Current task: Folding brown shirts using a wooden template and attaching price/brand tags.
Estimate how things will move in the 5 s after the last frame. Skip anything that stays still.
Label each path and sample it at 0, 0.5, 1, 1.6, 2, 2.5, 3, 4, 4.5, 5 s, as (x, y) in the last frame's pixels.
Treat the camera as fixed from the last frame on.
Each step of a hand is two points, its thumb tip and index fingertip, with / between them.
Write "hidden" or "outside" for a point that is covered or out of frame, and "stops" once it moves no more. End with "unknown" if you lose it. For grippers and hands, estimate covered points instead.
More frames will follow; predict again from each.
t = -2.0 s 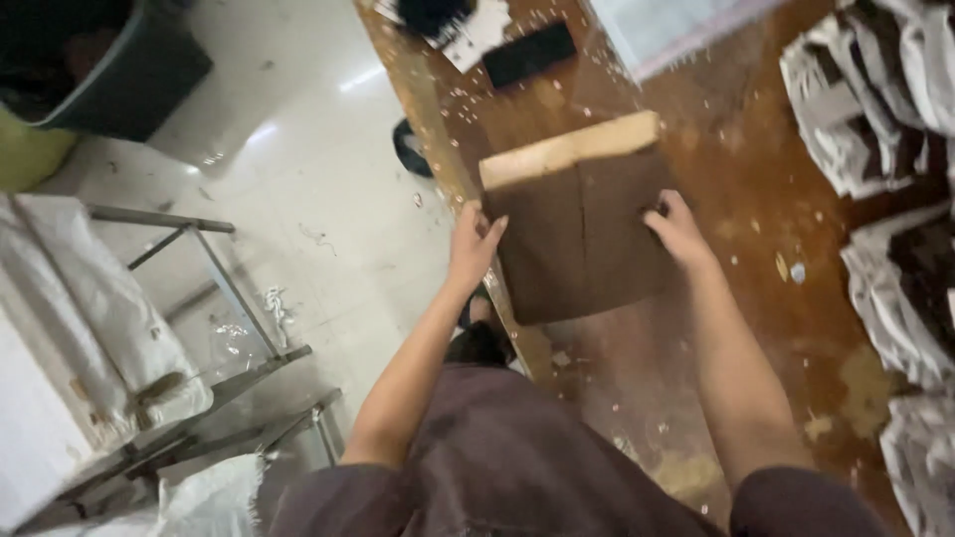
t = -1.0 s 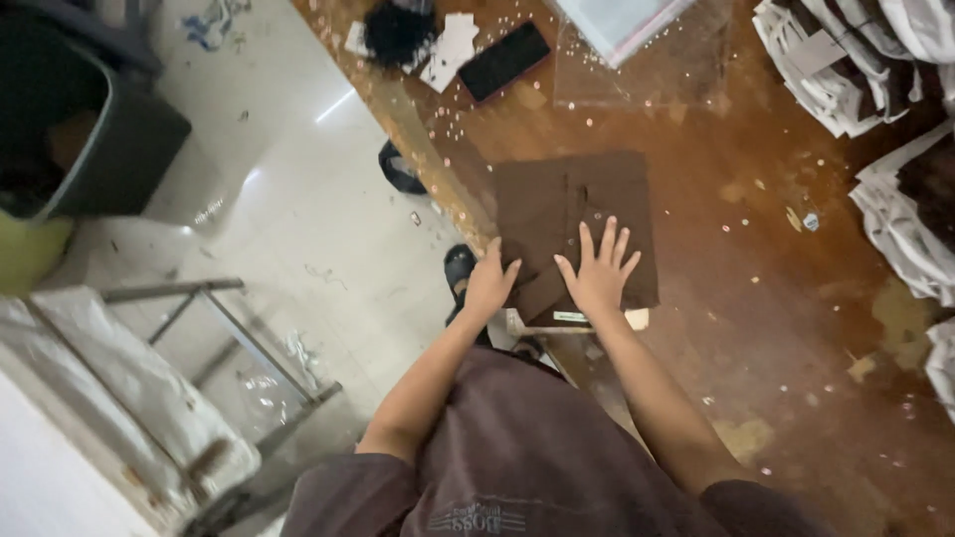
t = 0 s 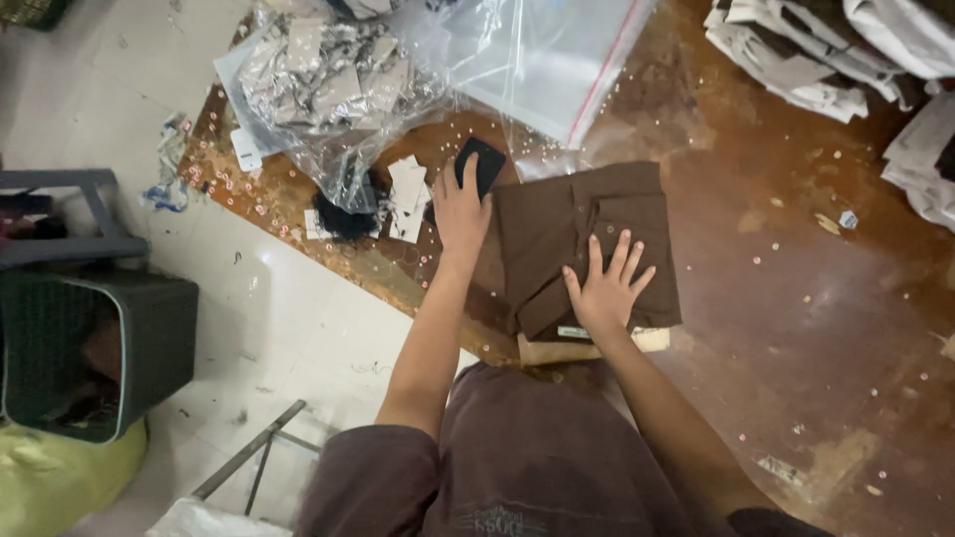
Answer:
folded brown shirt: (585, 243) (585, 243) (585, 243) (608, 245) (598, 238) (590, 237) (600, 247) (598, 203) (597, 218) (597, 218)
wooden folding board: (585, 349) (585, 349) (585, 349) (724, 389) (819, 370) (818, 355) stops
left hand: (487, 202)/(472, 162) (540, 341)/(533, 314) (573, 367)/(533, 338) (585, 377)/(568, 374) (561, 362)/(548, 375) (576, 405)/(528, 360) (564, 402)/(523, 359) (411, 196)/(401, 173) (406, 190)/(392, 155) (465, 258)/(469, 249)
right hand: (566, 273)/(594, 241) (585, 319)/(606, 281) (623, 395)/(622, 393) (773, 467)/(766, 475) (835, 464)/(846, 467) (587, 356)/(610, 313) (578, 386)/(606, 346) (510, 282)/(551, 248) (509, 273)/(550, 239) (551, 330)/(585, 291)

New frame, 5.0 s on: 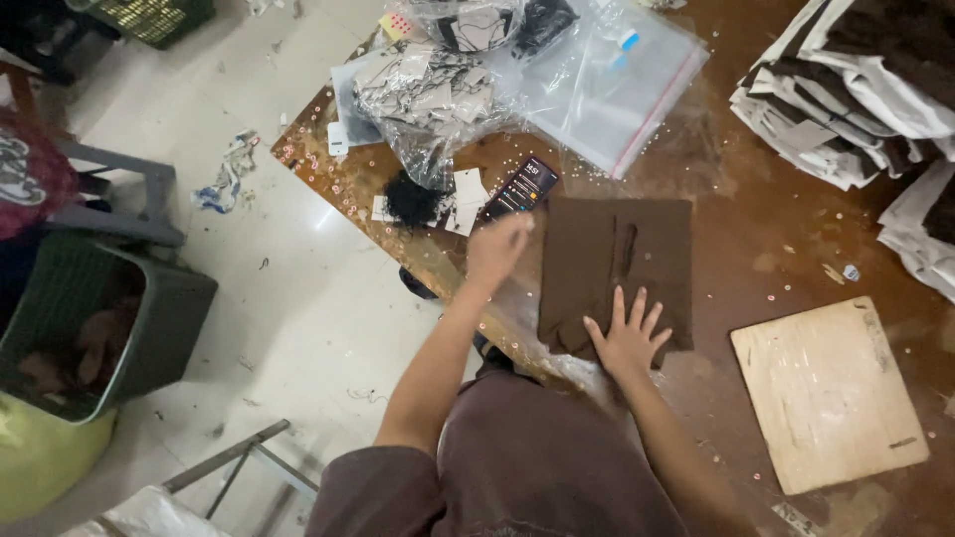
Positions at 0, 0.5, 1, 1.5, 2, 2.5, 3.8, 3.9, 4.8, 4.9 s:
white hang tag: hidden (648, 429) (662, 429) (708, 442) (750, 452) (732, 449) (691, 443) (687, 442) (690, 467) (689, 466)
left hand: (526, 227)/(531, 220) (659, 398)/(668, 389) (663, 399)/(669, 388) (659, 417)/(662, 400) (675, 413)/(678, 396) (676, 412)/(688, 409) (683, 423)/(695, 399) (683, 426)/(693, 403) stops
right hand: (586, 317)/(620, 288) (664, 397)/(658, 374) (688, 409)/(680, 402) (792, 395)/(798, 410) (681, 413)/(677, 409) (671, 403)/(670, 403) (687, 432)/(688, 425) (691, 428)/(690, 424) (678, 414)/(676, 408) (678, 414)/(674, 407)

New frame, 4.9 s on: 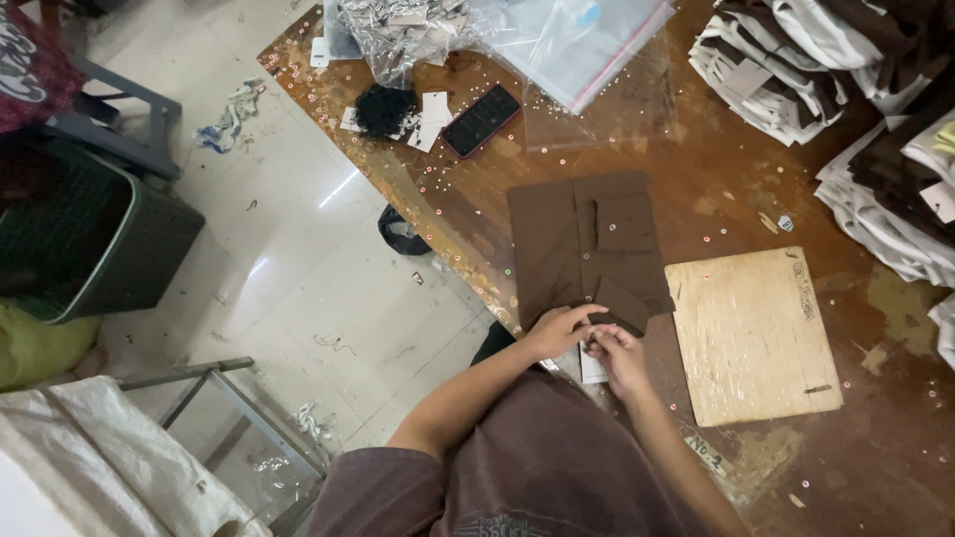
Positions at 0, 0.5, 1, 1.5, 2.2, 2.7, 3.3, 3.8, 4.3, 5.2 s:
folded brown shirt: (586, 252) (586, 252) (586, 252) (586, 252) (593, 193) (591, 190) (594, 273) stops
white hang tag: (592, 367) (583, 358) (593, 360) (587, 279) (597, 222) (597, 222) (597, 222) (597, 222) (600, 311) (600, 311)
left hand: (591, 329)/(607, 310) (597, 325)/(601, 316) (585, 317)/(590, 310) (573, 308)/(580, 302) (562, 276)/(574, 256) (565, 270)/(573, 252) (572, 339)/(581, 328) (572, 342)/(578, 317) (563, 341)/(577, 318) (563, 330)/(577, 316)
right hand: (597, 333)/(595, 327) (598, 332)/(596, 331) (595, 362)/(598, 355) (594, 288)/(593, 261) (602, 269)/(611, 240) (599, 266)/(611, 238) (596, 344)/(611, 320) (595, 339)/(615, 321) (602, 341)/(606, 304) (603, 339)/(601, 306)

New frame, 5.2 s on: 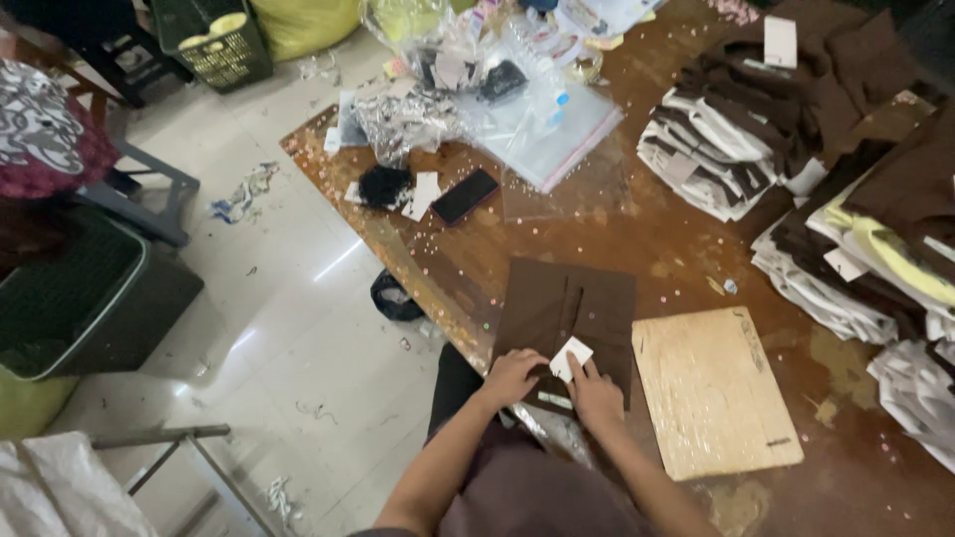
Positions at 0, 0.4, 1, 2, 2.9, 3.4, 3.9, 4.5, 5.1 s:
white hang tag: (570, 358) (571, 352) (569, 342) (579, 321) (557, 385) (554, 377) (568, 371) stops
left hand: (536, 374)/(548, 361) (537, 371)/(546, 354) (537, 363)/(549, 347) (540, 337)/(548, 327) (543, 365)/(557, 354) (546, 373)/(555, 359) (545, 376)/(555, 365) (540, 360)/(537, 342) (533, 358)/(497, 339)
right hand: (572, 382)/(570, 351) (571, 378)/(570, 348) (574, 367)/(569, 339) (582, 342)/(578, 325) (566, 402)/(552, 380) (562, 396)/(562, 376) (552, 399)/(570, 377) (602, 372)/(616, 360) (619, 337)/(642, 340)

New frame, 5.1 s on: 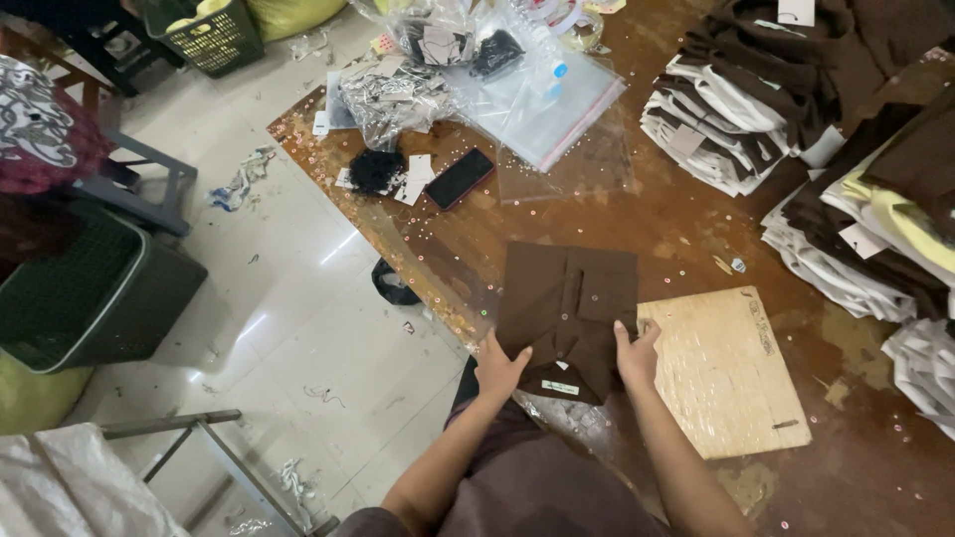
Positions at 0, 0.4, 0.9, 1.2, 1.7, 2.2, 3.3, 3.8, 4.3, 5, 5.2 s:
folded brown shirt: (567, 319) (567, 319) (564, 320) (561, 321) (577, 296) (658, 237) outside outside outside stops
left hand: (529, 348)/(493, 329) (528, 348)/(507, 339) (523, 345)/(501, 336) (526, 348)/(503, 342) (563, 326)/(546, 299) (616, 274)/(606, 240) outside outside/(936, 132) (591, 386)/(604, 364) (578, 383)/(599, 361) (572, 378)/(601, 360)
right hand: (619, 324)/(642, 326) (608, 324)/(624, 330) (603, 327)/(622, 329) (596, 310)/(632, 309) (611, 278)/(629, 279) (716, 248)/(724, 237) outside outside (618, 407)/(640, 389) (611, 389)/(641, 370) (602, 376)/(628, 360)

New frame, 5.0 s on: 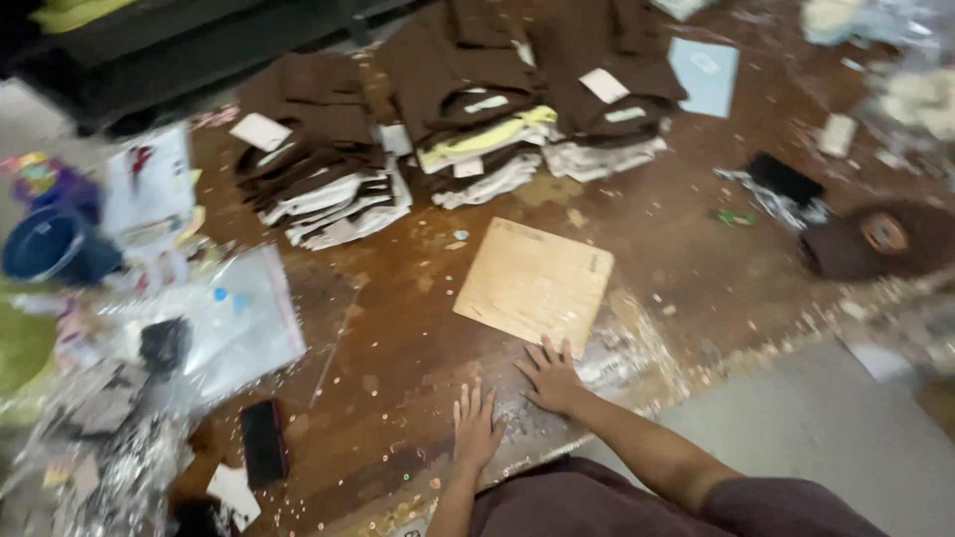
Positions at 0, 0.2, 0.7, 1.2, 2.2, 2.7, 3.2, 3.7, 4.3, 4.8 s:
left hand: (506, 419)/(495, 389) (502, 420)/(496, 386) outside/(620, 528) outside outside outside outside outside outside outside
right hand: (519, 394)/(513, 359) (506, 396)/(502, 366) (567, 535)/(589, 519) outside outside outside outside outside outside (741, 518)/(739, 507)

